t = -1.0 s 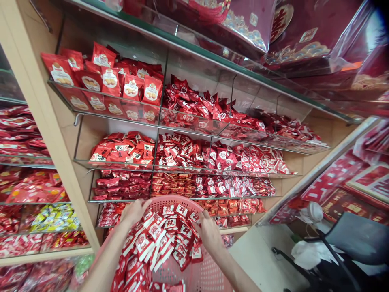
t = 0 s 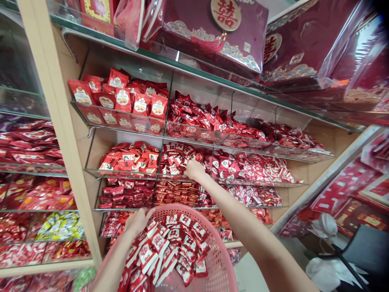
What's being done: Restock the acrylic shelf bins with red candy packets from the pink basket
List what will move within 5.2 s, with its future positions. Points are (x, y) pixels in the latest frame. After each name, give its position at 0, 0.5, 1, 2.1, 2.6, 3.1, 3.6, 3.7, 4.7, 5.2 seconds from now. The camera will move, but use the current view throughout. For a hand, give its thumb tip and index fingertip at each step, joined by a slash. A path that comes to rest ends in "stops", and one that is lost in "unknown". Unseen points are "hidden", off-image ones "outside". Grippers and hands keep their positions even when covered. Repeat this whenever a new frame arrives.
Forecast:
pink plastic basket: (169, 260) (169, 261) (168, 269) (166, 273) (166, 272) (166, 270) (169, 265) stops
red and white candy packet: hidden (191, 163) (191, 209) (191, 236) (190, 238) (189, 238) (190, 237) (190, 237) (190, 237) hidden
red and white candy packet: hidden hidden hidden hidden hidden hidden hidden hidden (182, 163) (165, 211)
right hand: (185, 172)/(187, 168) (197, 158)/(197, 161) (200, 205)/(201, 207) (193, 240)/(191, 237) (192, 245)/(190, 241) (194, 243)/(190, 242) (189, 183)/(186, 181) (185, 171)/(184, 168) (188, 165)/(185, 167) (176, 211)/(174, 215)

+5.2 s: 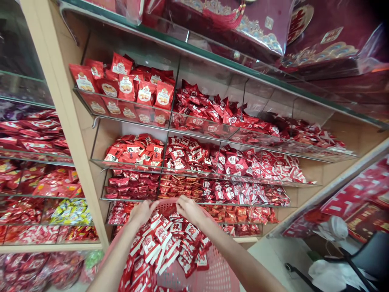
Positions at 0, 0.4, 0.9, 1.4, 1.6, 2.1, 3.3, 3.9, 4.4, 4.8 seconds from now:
red and white candy packet: (168, 204) (168, 208) (168, 213) hidden hidden hidden hidden hidden hidden hidden
red and white candy packet: hidden hidden hidden hidden hidden (187, 155) (178, 210) (183, 211) (178, 210) (182, 209)

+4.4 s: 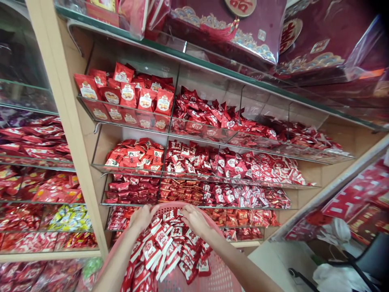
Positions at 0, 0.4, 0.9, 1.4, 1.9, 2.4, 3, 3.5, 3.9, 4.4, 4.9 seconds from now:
red and white candy packet: hidden hidden (192, 163) (194, 214) (195, 218) (195, 219) (195, 219) (195, 219) hidden hidden hidden
red and white candy packet: hidden hidden hidden hidden hidden hidden (204, 170) (203, 170) (183, 226) stops
right hand: (183, 218)/(180, 215) (189, 177)/(189, 179) (196, 162)/(194, 163) (201, 209)/(202, 215) (200, 226)/(198, 224) (197, 220)/(196, 218) (207, 171)/(207, 175) (212, 170)/(211, 174) (190, 222)/(193, 227) (190, 226)/(192, 232) (188, 225)/(188, 231)

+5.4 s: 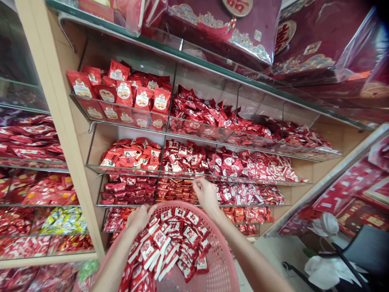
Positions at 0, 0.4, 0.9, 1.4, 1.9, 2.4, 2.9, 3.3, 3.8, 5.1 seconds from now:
red and white candy packet: hidden hidden (195, 164) (191, 165) (197, 168) (193, 229) (190, 232) (188, 229) (187, 228) hidden
right hand: (195, 183)/(193, 187) (199, 166)/(200, 167) (198, 165)/(199, 167) (197, 164)/(196, 165) (205, 171)/(205, 172) (202, 227)/(205, 231) (198, 228)/(202, 230) (193, 235)/(192, 226) (190, 223)/(192, 222) (191, 167)/(189, 157)

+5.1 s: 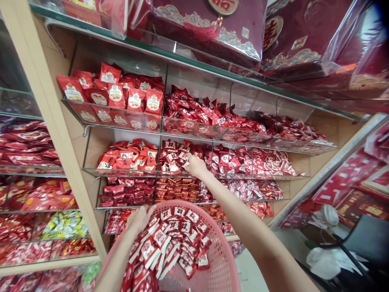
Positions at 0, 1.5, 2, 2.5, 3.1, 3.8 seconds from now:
red and white candy packet: (184, 160) (180, 212) (175, 224) (174, 223) stops
right hand: (188, 167)/(187, 156) (187, 211)/(189, 207) (181, 222)/(182, 216) unknown

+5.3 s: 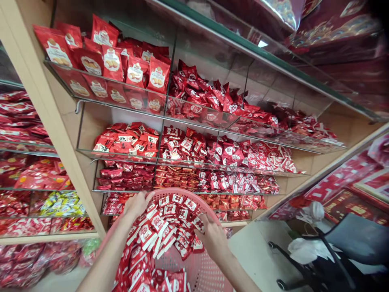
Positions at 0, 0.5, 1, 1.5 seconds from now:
right hand: (200, 229)/(199, 220) (198, 231)/(196, 224) (193, 225)/(193, 219) (190, 228)/(193, 218)

